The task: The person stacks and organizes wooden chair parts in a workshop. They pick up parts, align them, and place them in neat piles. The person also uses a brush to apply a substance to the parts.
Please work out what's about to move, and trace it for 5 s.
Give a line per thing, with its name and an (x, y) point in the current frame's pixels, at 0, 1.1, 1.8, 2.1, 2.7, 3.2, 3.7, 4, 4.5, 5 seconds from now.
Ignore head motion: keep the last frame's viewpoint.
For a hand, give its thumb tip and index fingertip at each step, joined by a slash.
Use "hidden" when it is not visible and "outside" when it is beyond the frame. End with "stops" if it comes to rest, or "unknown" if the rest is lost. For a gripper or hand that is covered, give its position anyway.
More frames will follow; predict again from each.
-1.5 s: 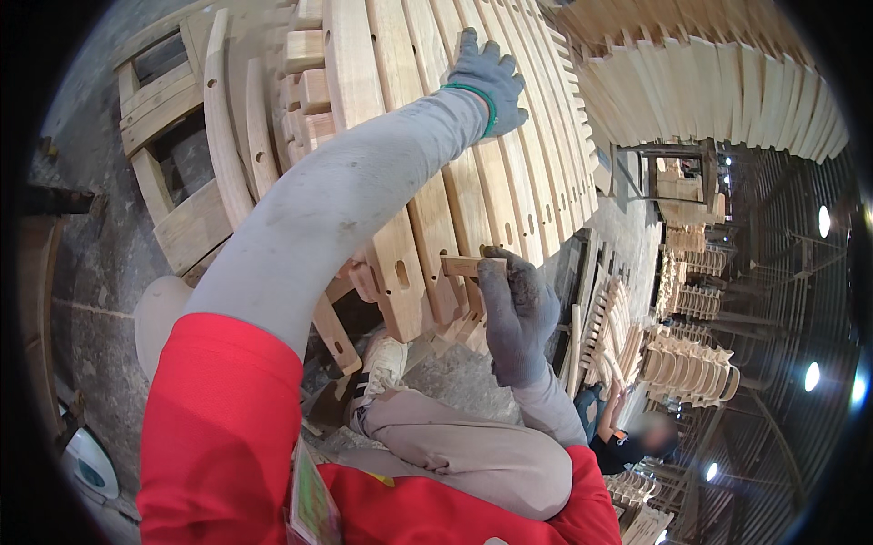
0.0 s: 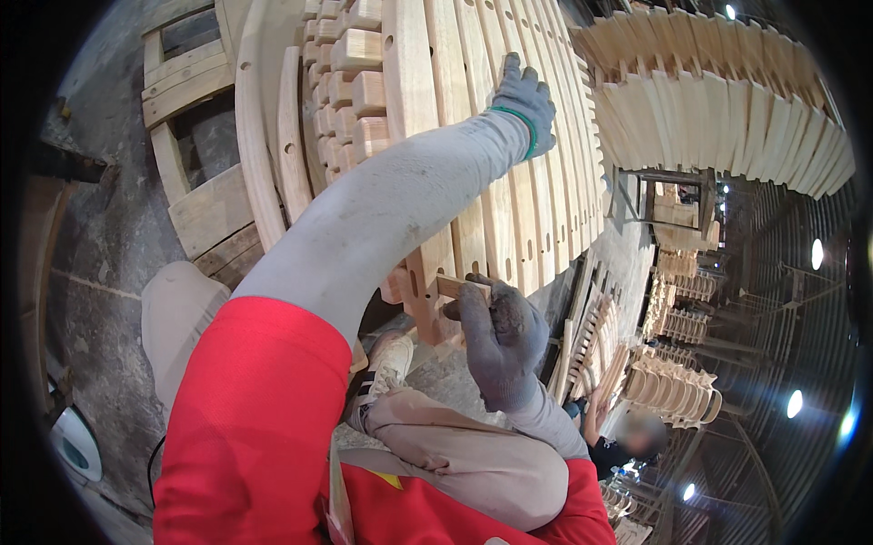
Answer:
small flat wooden stick: (461, 290) (528, 256) (544, 183) (541, 176) (539, 173) stops
left hand: (551, 134)/(544, 100) (540, 136)/(535, 99) (533, 113)/(523, 96) (544, 114)/(535, 99) (489, 160)/(511, 149) (493, 178)/(503, 164) (520, 136)/(477, 111) (516, 127)/(470, 107) stops
right hand: (460, 300)/(469, 299) (543, 266)/(536, 257) (549, 197)/(557, 188) (548, 190)/(558, 174) (552, 174)/(557, 162) (550, 177)/(538, 164) (554, 176)/(540, 173) (548, 174)/(539, 170) stops

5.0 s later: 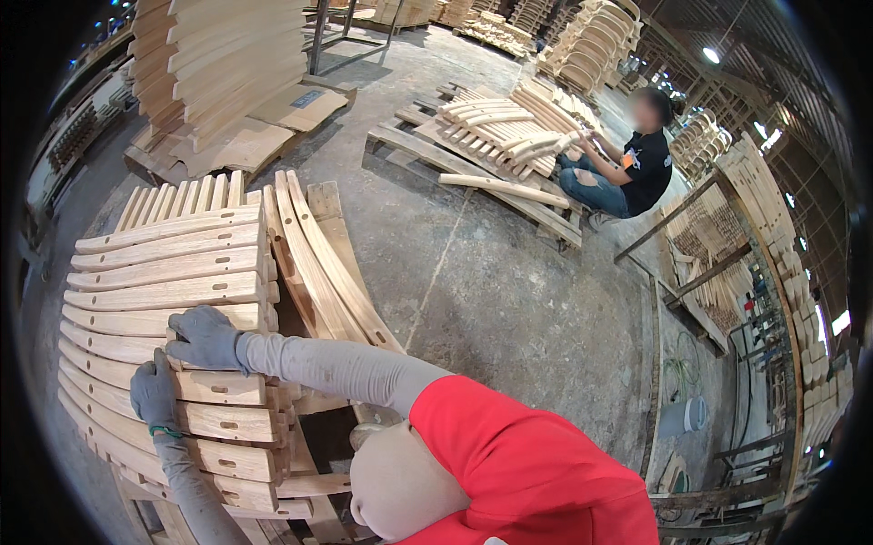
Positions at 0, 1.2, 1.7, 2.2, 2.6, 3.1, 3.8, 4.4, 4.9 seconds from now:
left hand: (157, 348)/(159, 375) (157, 348)/(161, 375) (155, 351)/(155, 364) (171, 356)/(163, 350) (174, 356)/(170, 366) (160, 359)/(160, 351) outside outside unknown
right hand: (170, 346)/(182, 335) (170, 346)/(184, 336) (166, 341)/(181, 337) (164, 330)/(171, 328) (169, 341)/(170, 329) (170, 331)/(174, 331) (172, 335)/(178, 332) (180, 324)/(184, 325) (178, 321)/(183, 322)

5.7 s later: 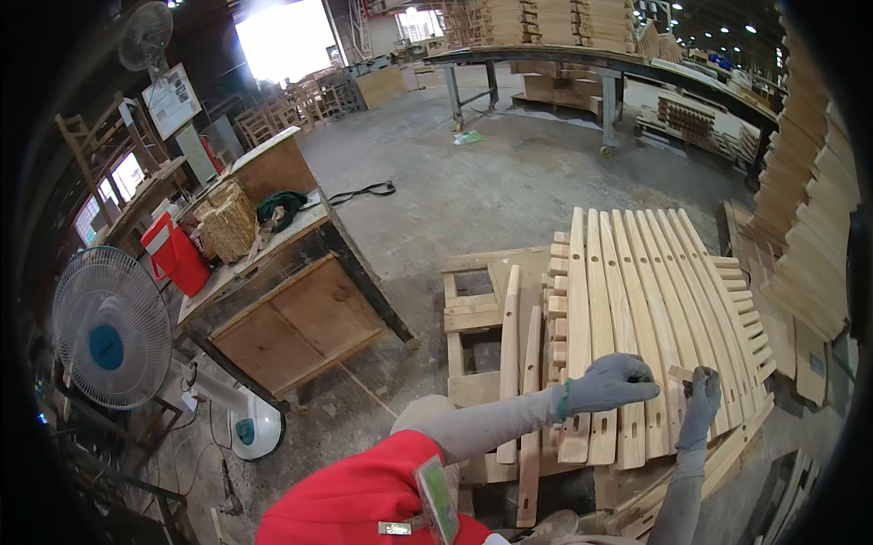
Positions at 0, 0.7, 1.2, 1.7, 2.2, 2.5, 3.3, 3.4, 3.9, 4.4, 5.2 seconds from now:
small flat wooden stick: (683, 375) (680, 378) (676, 386) (674, 383) (675, 386) (675, 388) (663, 384) stops
left hand: (653, 390)/(646, 388) (667, 374)/(664, 361) (662, 393)/(659, 380) (659, 391)/(656, 377) (661, 391)/(657, 381) (660, 395)/(656, 384) (652, 392)/(641, 387) (655, 392)/(640, 388) (654, 396)/(636, 388) stops
right hand: (702, 370)/(695, 372) (702, 374)/(694, 375) (699, 373)/(692, 378) (695, 372)/(691, 379) (695, 371)/(693, 384) (696, 371)/(691, 383) (682, 367)/(675, 383) (684, 368)/(677, 385) (679, 367)/(671, 380) (679, 369)/(673, 380) (679, 372)/(675, 372)

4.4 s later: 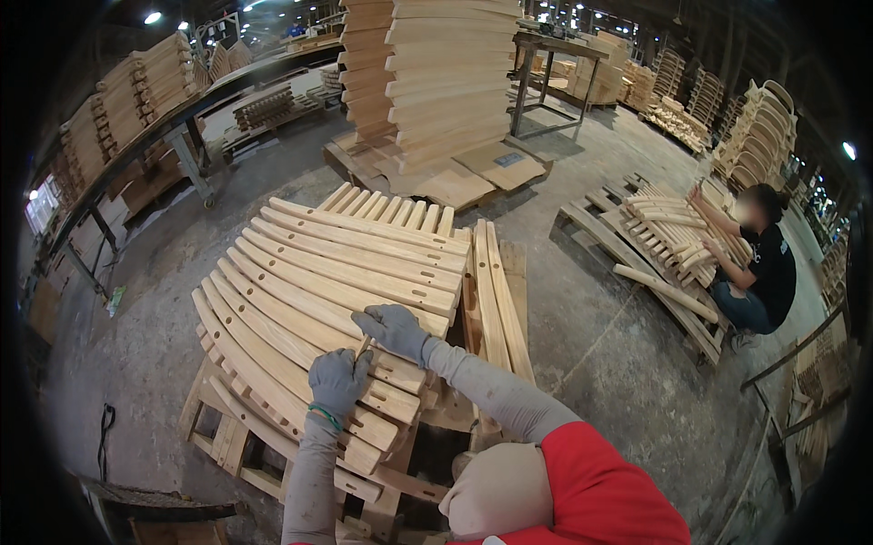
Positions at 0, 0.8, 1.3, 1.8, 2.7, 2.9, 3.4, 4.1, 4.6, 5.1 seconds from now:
left hand: (368, 353)/(352, 367) (367, 353)/(352, 369) (356, 355)/(341, 368) (355, 355)/(341, 368) (356, 357)/(341, 372) (354, 355)/(339, 370) stops

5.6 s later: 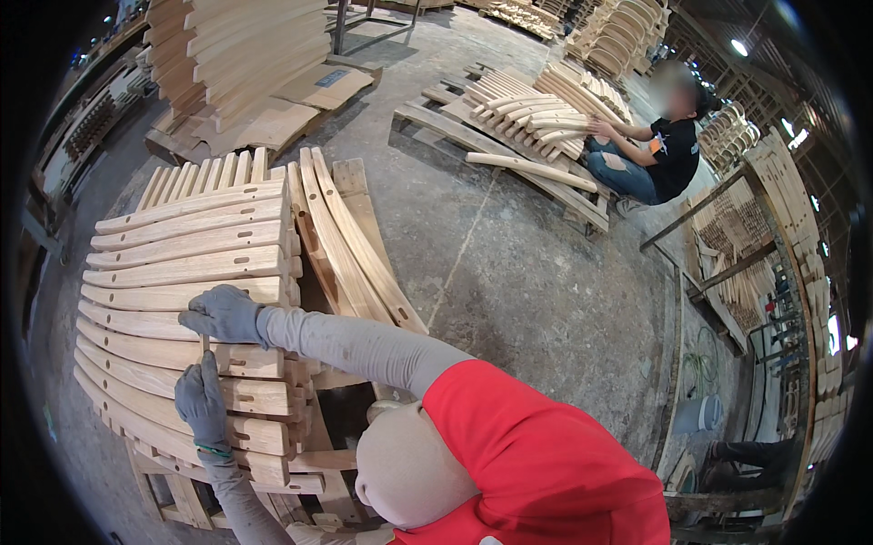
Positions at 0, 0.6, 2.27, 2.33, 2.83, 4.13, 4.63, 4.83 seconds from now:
small flat wooden stick: (205, 343) (205, 344) (214, 341) (219, 346) hidden (676, 530) outside outside
left hand: (205, 360)/(209, 375) (205, 360)/(209, 374) (252, 379)/(229, 346) (255, 383)/(230, 348) (276, 389)/(237, 354) outside/(293, 543) outside outside
right hand: (183, 319)/(200, 325) (182, 320)/(199, 323) (209, 354)/(204, 343) (219, 361)/(207, 351) (210, 372)/(222, 358) (685, 517)/(682, 519) outside outside

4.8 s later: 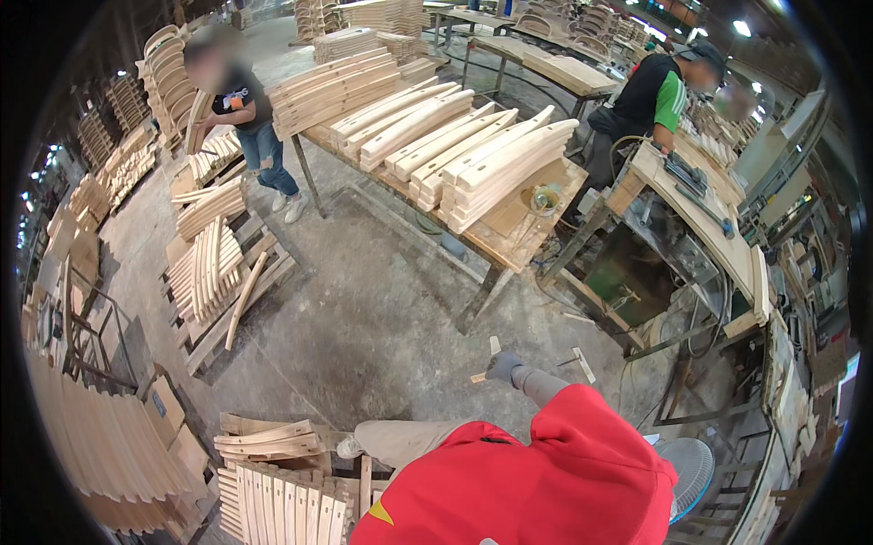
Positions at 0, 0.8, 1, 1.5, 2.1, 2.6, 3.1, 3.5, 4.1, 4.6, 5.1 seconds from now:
small flat wooden stick: (480, 377) (495, 276) (511, 251) (507, 227) hidden hidden hidden hidden hidden hidden hidden
left hand: (375, 467)/(361, 463) (363, 449)/(352, 442) (347, 422)/(339, 415) (325, 345)/(325, 333) (342, 222)/(336, 214) (398, 129)/(398, 119) (320, 47)/(327, 44) (304, 47)/(318, 36) (388, 115)/(393, 103) (347, 132)/(350, 125) (308, 142)/(307, 130)
right hand: (484, 373)/(491, 370) (502, 284)/(499, 287) (515, 259)/(509, 260) (512, 234)/(510, 234) (517, 232)/(510, 238) (528, 243)/(524, 243) (534, 265)/(535, 265) (533, 266)/(535, 268) (526, 261)/(530, 264) (548, 261)/(550, 263) (435, 290)/(438, 298)

